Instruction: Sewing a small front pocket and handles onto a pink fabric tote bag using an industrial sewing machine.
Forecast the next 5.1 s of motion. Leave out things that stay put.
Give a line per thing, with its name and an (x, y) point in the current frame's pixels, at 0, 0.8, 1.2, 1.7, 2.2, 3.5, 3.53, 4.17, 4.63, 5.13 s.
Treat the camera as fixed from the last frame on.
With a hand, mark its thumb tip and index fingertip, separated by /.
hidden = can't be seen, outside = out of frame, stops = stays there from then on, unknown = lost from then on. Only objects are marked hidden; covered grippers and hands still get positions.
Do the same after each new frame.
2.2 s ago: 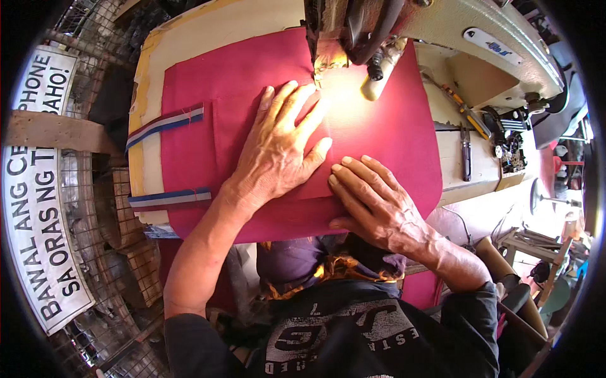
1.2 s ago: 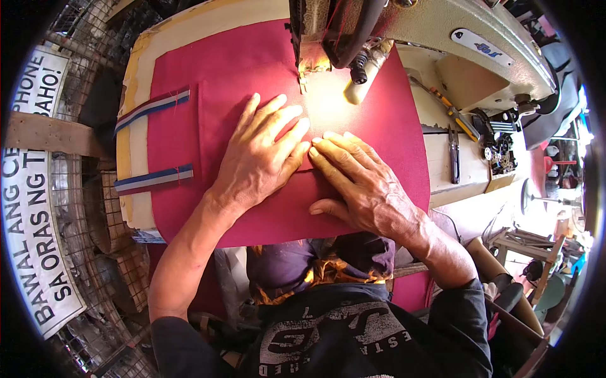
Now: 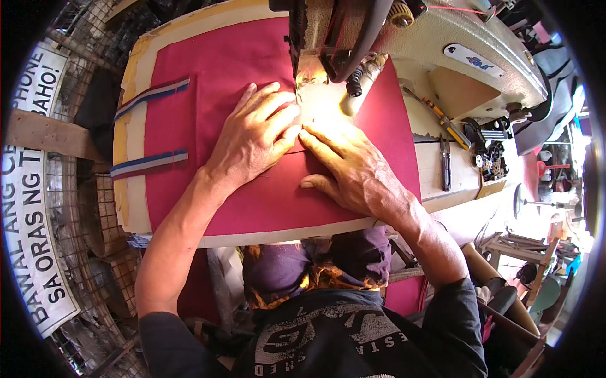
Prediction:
pink tote bag panel with pocket and striped handle: (280, 123) (276, 122) (272, 124) (259, 126) (257, 125) (273, 122) (272, 122) (270, 122) (267, 106) (267, 102)
left hand: (294, 128)/(296, 111) (284, 137)/(291, 120) (281, 154)/(283, 136) (286, 146)/(285, 137) (283, 159)/(292, 140) (280, 161)/(300, 142) (281, 160)/(300, 142) (297, 185)/(302, 144) (284, 155)/(297, 118) (285, 142)/(293, 107)
right hand: (306, 186)/(306, 134) (306, 150)/(311, 140) (309, 151)/(310, 145) (323, 146)/(312, 135) (333, 159)/(311, 144) (330, 170)/(312, 148) (330, 171)/(312, 149) (337, 171)/(315, 142) (353, 153)/(327, 124) (539, 47)/(537, 40)

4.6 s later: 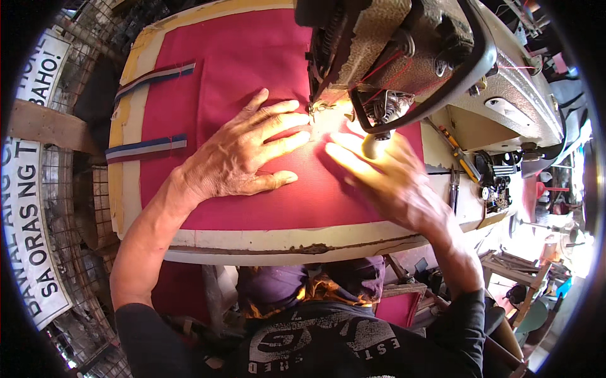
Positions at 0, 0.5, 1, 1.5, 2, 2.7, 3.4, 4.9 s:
pink tote bag panel with pocket and striped handle: (276, 121) (277, 115) (279, 111) (280, 110) (283, 107) (284, 113) (284, 110) (278, 171)
sewing machine handwheel: hidden (559, 109) (561, 112) (558, 129) (559, 134) (563, 130) (557, 143) (558, 150)
left hand: (290, 175)/(308, 137) (292, 161)/(305, 124) (295, 153)/(304, 118) (295, 150)/(304, 114) (296, 149)/(307, 111) (289, 153)/(306, 113) (289, 147)/(306, 115) (309, 222)/(314, 207)
right hand: (363, 180)/(340, 149) (556, 77)/(555, 69) (550, 74)/(544, 75) (562, 124)/(562, 111) (552, 150)/(561, 141) (572, 115)/(570, 104) (545, 150)/(544, 144) (347, 237)/(347, 230)

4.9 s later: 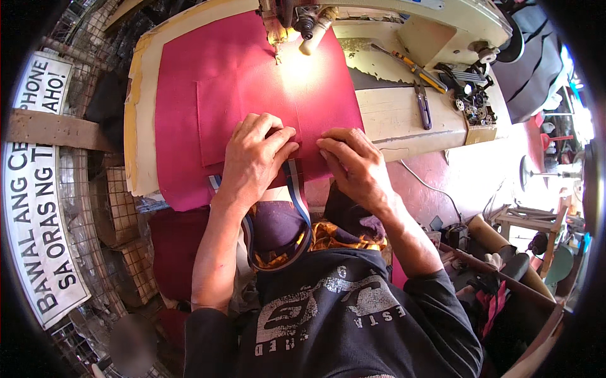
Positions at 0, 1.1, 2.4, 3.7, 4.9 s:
left hand: (292, 147)/(292, 130) (217, 111)/(228, 95) (230, 112)/(225, 104) (287, 146)/(291, 138) (275, 135)/(288, 118)
right hand: (328, 155)/(324, 144) (270, 84)/(262, 78) (239, 106)/(234, 99) (326, 150)/(321, 139) (309, 167)/(300, 138)

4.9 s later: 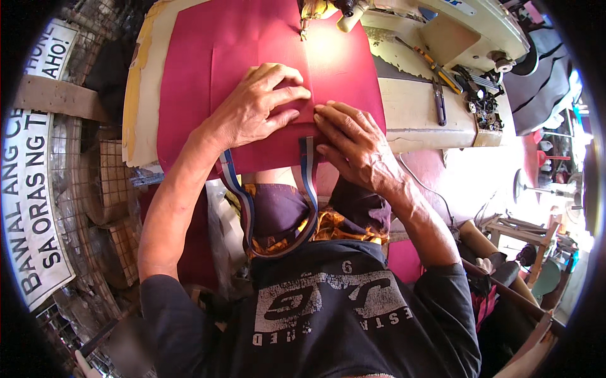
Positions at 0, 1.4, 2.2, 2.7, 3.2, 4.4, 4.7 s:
pink tote bag panel with pocket and striped handle: (270, 83) (276, 73) (276, 64) (274, 54) (275, 44) stops
left hand: (291, 112)/(308, 95) (302, 107)/(301, 62) (301, 87)/(304, 74) (298, 70)/(302, 60) (302, 57)/(299, 50) (299, 69)/(305, 59) (295, 71)/(303, 61)
right hand: (324, 148)/(319, 117) (340, 139)/(323, 109) (334, 115)/(320, 88) (330, 99)/(314, 68) (332, 80)/(322, 56) (326, 83)/(316, 63) (326, 86)/(315, 62)

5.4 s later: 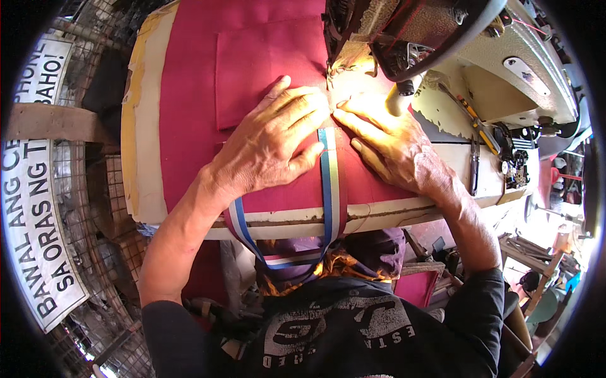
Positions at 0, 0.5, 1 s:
pink tote bag panel with pocket and striped handle: (284, 94) (287, 72) (282, 68)
left hand: (315, 146)/(328, 110) (318, 112)/(325, 87) (314, 113)/(323, 82)
right hand: (360, 144)/(340, 114) (358, 123)/(347, 95) (502, 155)/(516, 140)

